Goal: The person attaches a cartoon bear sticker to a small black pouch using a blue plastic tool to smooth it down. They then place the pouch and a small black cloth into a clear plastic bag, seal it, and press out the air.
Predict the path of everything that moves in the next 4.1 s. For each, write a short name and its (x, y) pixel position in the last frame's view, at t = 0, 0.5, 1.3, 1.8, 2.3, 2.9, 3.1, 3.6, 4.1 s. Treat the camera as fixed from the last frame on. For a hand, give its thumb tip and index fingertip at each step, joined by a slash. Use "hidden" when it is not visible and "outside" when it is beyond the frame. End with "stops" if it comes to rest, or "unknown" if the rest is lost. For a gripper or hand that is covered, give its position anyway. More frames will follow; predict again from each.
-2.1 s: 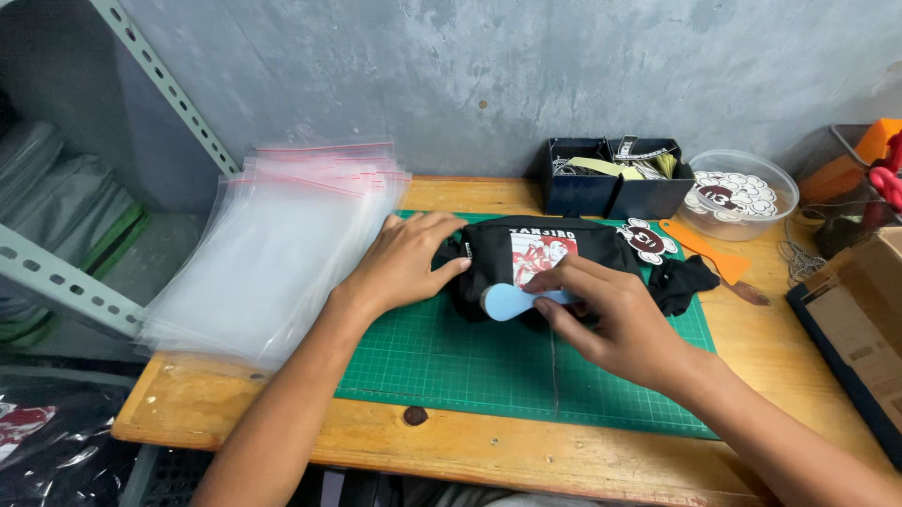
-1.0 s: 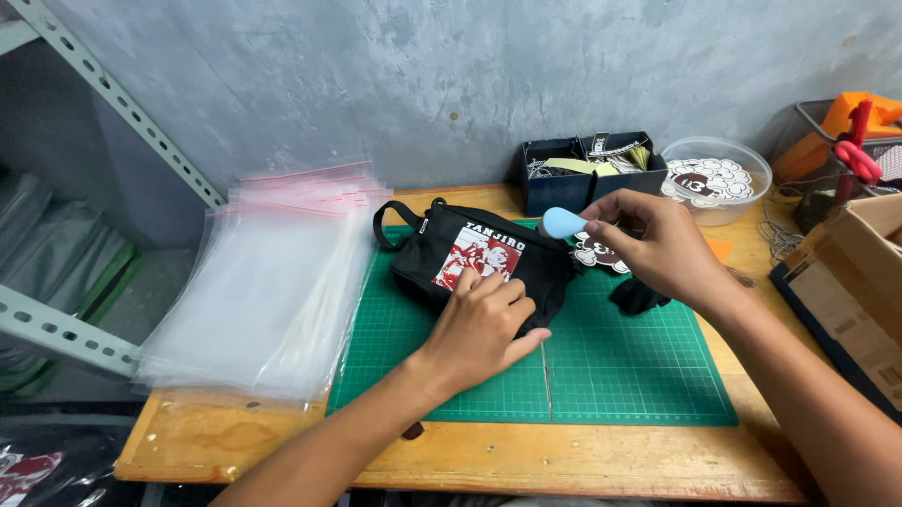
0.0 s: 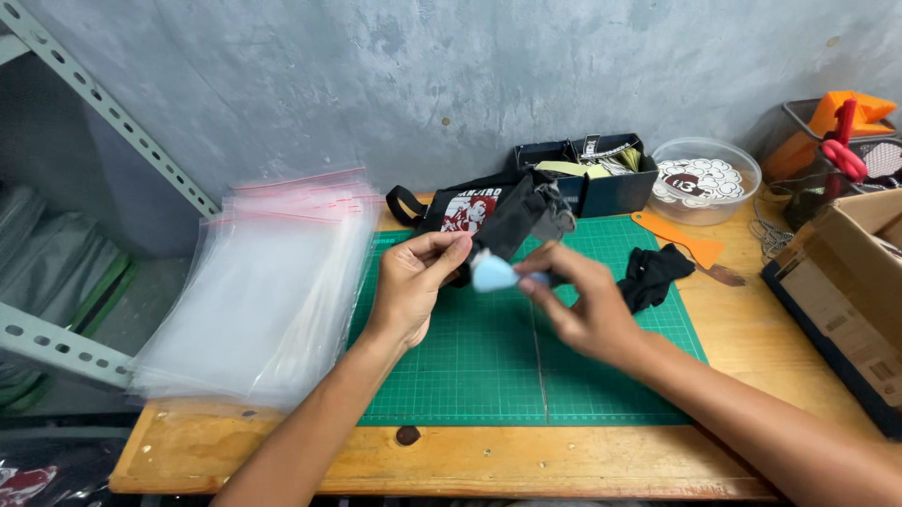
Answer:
black printed pouch: (486, 223) (491, 231) (482, 240) (495, 285) (485, 288) (480, 303) (479, 303) (478, 317) (493, 330)
light blue plastic brush: (509, 276) (512, 288) (600, 193) (605, 229) stops
cartoon skull hang tag: (579, 251) (579, 251) (579, 251) (579, 251) (590, 263) (573, 222) (524, 293) (542, 297) (542, 307)
left hand: (469, 236)/(467, 231) (467, 236)/(469, 232) (476, 250)/(476, 240) (511, 293)/(517, 281) (416, 260)/(407, 240) (413, 293)/(394, 298) (416, 269)/(390, 293) (466, 261)/(466, 252) (482, 267)/(477, 260)
right hand: (516, 283)/(514, 275) (523, 287)/(519, 284) (617, 203)/(612, 188) (625, 232)/(613, 220) (604, 289)/(581, 223) (586, 227)/(591, 172) (563, 237)/(548, 205) (536, 260)/(525, 244) (519, 247)/(538, 296)

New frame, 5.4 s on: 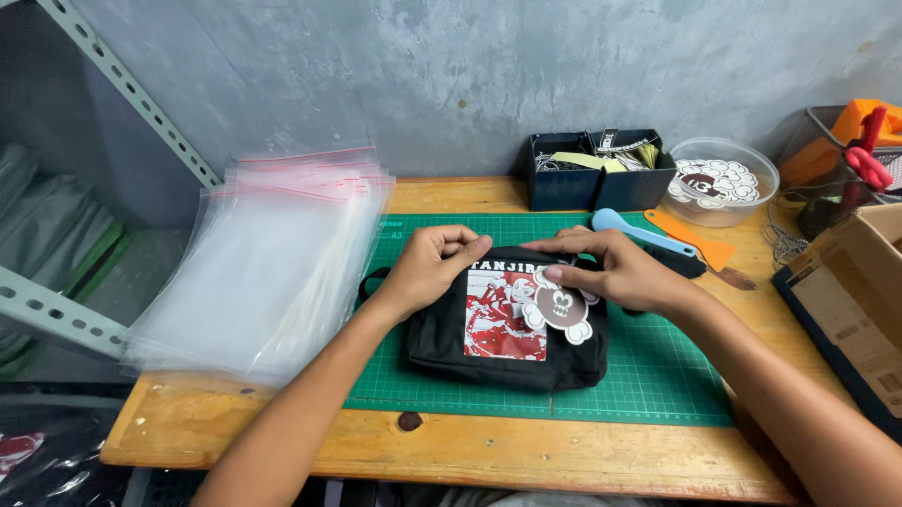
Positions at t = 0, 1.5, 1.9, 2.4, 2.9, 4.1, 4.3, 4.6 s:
cartoon skull hang tag: (561, 304) hidden (550, 361) stops
clear plastic zip bag: hidden (234, 285) (196, 298) (251, 232) (318, 244) (352, 239) (350, 233) (372, 170)
left hand: (488, 240)/(489, 256) (242, 338)/(208, 298) (187, 232)/(199, 233) (161, 128)/(169, 127) (277, 138)/(287, 132) (303, 163)/(301, 161) (291, 162)/(290, 164) (259, 153)/(205, 150)
right hand: (545, 274)/(523, 247) (237, 301)/(249, 303) (309, 267)/(297, 212) (415, 219)/(411, 170) (392, 227)/(375, 197) (393, 282)/(381, 263) (393, 266)/(385, 263) (456, 173)/(464, 168)

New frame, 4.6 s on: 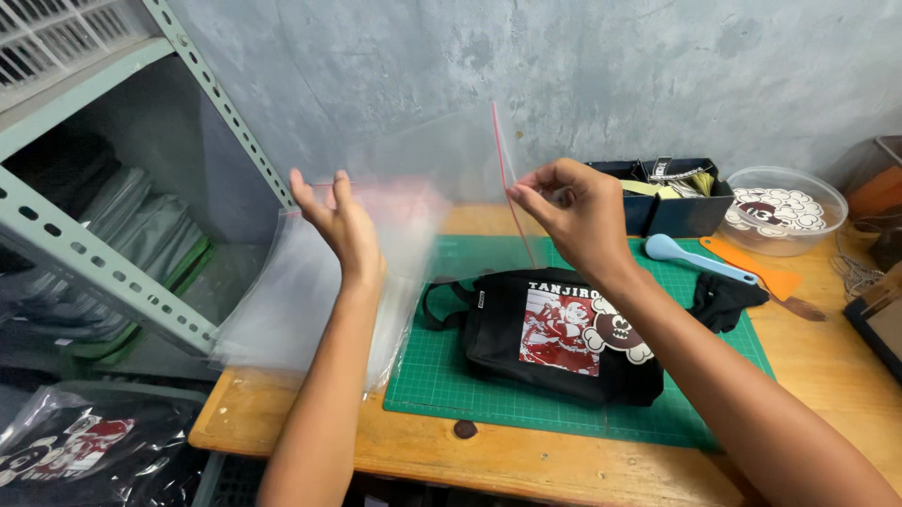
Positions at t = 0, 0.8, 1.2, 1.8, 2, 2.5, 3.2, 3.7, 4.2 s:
black printed pouch: (560, 335) (560, 335) (560, 335) (562, 346) (566, 337) (548, 293) (567, 319) (573, 327) (571, 308)
clear plastic zip bag: (437, 190) (462, 202) (472, 181) (413, 188) (399, 178) (436, 200) (463, 205) (458, 214) (434, 216)
left hand: (339, 175)/(294, 172) (484, 191)/(475, 184) (426, 193)/(446, 163) (377, 191)/(371, 120) (397, 188)/(335, 136) (484, 226)/(400, 169) (452, 213)/(448, 192) (435, 216)/(448, 189) (460, 254)/(472, 218)
right hand: (513, 194)/(521, 189) (497, 214)/(499, 207) (517, 164)/(517, 162) (502, 313)/(515, 291) (509, 298)/(530, 279) (509, 242)/(515, 241) (514, 277)/(516, 273) (511, 283)/(498, 277) (526, 250)/(536, 257)

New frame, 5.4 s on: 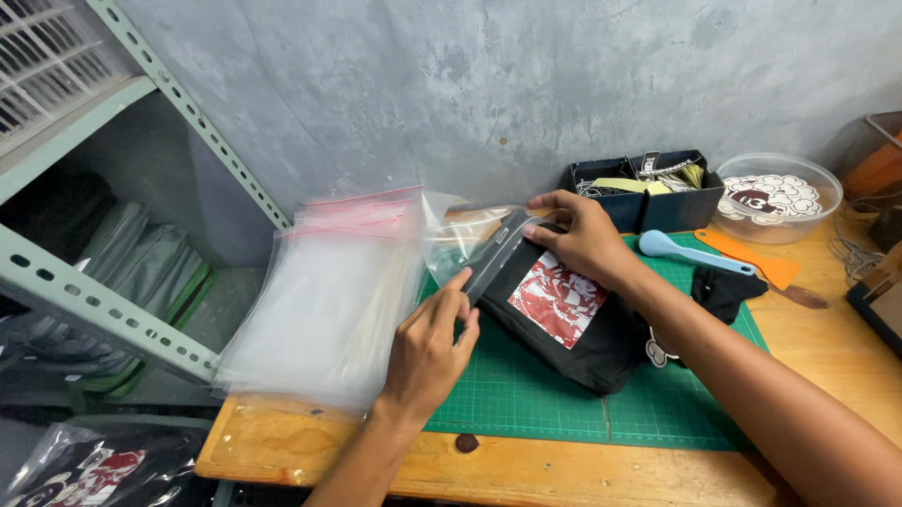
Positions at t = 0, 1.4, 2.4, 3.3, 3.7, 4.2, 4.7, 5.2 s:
black printed pouch: (560, 306) (538, 315) (510, 291) (495, 285) (494, 285) (495, 281) (488, 272) (484, 272)
cartoon skull hang tag: (660, 348) (660, 348) (644, 332) (553, 307) (531, 309) (533, 296) (517, 290) (517, 288)
clear plastic zip bag: (472, 246) (495, 264) (496, 269) (486, 269) stops
left hand: (470, 310)/(463, 323) (486, 347)/(505, 308) (536, 365)/(519, 335) (531, 356)/(525, 316) (528, 351)/(524, 314) (523, 349)/(526, 318) (513, 339)/(526, 320) (508, 335)/(524, 319)
right hand: (522, 231)/(524, 205) (606, 375)/(559, 266) (622, 305)/(604, 292) (583, 312)/(569, 287) (558, 314)/(541, 293) (565, 319)/(552, 254) (565, 306)/(573, 251) (564, 299)/(567, 277)

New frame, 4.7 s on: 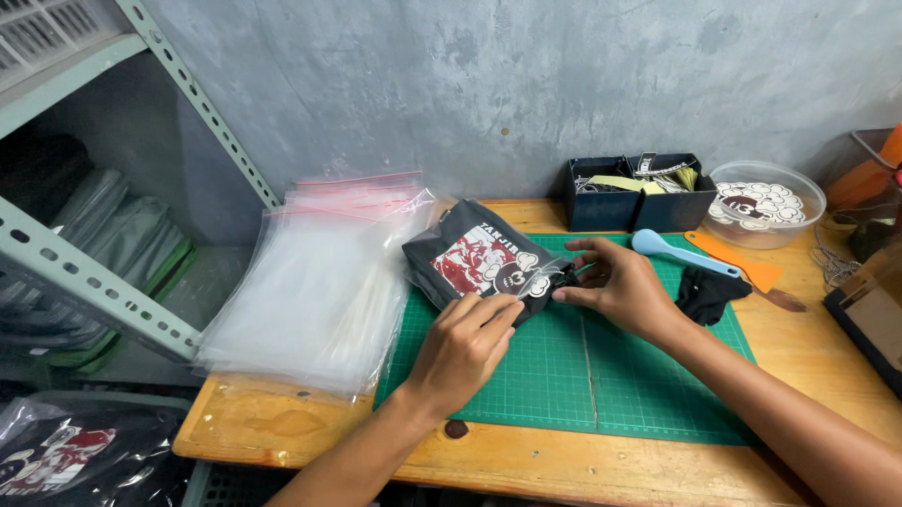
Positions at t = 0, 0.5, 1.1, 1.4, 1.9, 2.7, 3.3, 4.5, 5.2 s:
black printed pouch: (483, 262) (480, 262) (477, 265) (470, 266) (476, 275) (466, 270) stops
clear plastic zip bag: (479, 256) (478, 256) (487, 266) (484, 271) (487, 279) (484, 293) stops
small black-and-white logo sticker: hidden hidden hidden hidden hidden hidden hidden (649, 148) (580, 271)
left hand: (510, 327)/(523, 310) (505, 324)/(522, 308) (514, 333)/(534, 334) (537, 359)/(552, 345) (557, 391)/(573, 355) (647, 179)/(644, 183) (646, 172)/(647, 180) (634, 169)/(648, 140) (576, 279)/(568, 271)
right hand: (558, 299)/(569, 245) (558, 292)/(563, 271) (557, 298)/(555, 251) (545, 286)/(575, 282) (552, 284)/(573, 273) (668, 193)/(670, 187) (665, 195)/(671, 191) (665, 147)/(658, 144) (585, 277)/(583, 267)

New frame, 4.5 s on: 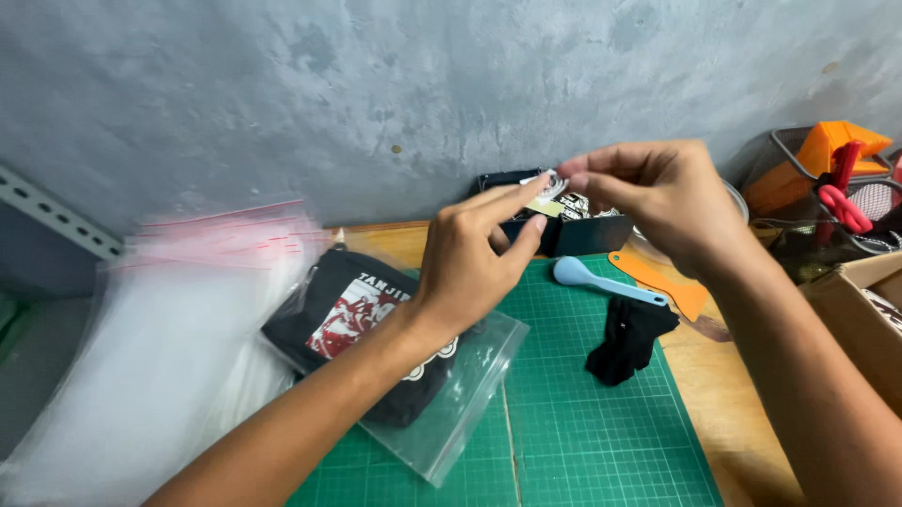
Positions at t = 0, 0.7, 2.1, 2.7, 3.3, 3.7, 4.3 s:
black printed pouch: (359, 331) (359, 331) (380, 340) (373, 339) (380, 330) (382, 335) (389, 336)
cartoon skull hang tag: (430, 358) hidden (420, 350) (419, 347) (426, 333) (428, 339) (435, 339)
clear plastic zip bag: (392, 355) (392, 355) (404, 342) (399, 343) (401, 332) (403, 336) (410, 338)
small black-and-white logo sticker: (554, 184) (487, 344) (402, 404) (406, 401) (413, 386) (417, 391) (424, 391)
left hand: (536, 217)/(551, 180) (481, 363)/(472, 349) (487, 481)/(466, 481) (445, 431)/(445, 468) (476, 447)/(461, 472) (482, 458)/(464, 481) (483, 465)/(469, 487)
right hand: (573, 181)/(564, 172) (494, 346)/(491, 334) (486, 384)/(473, 376) (523, 402)/(517, 426) (490, 412)/(505, 431) (492, 404)/(504, 423) (501, 384)/(509, 397)

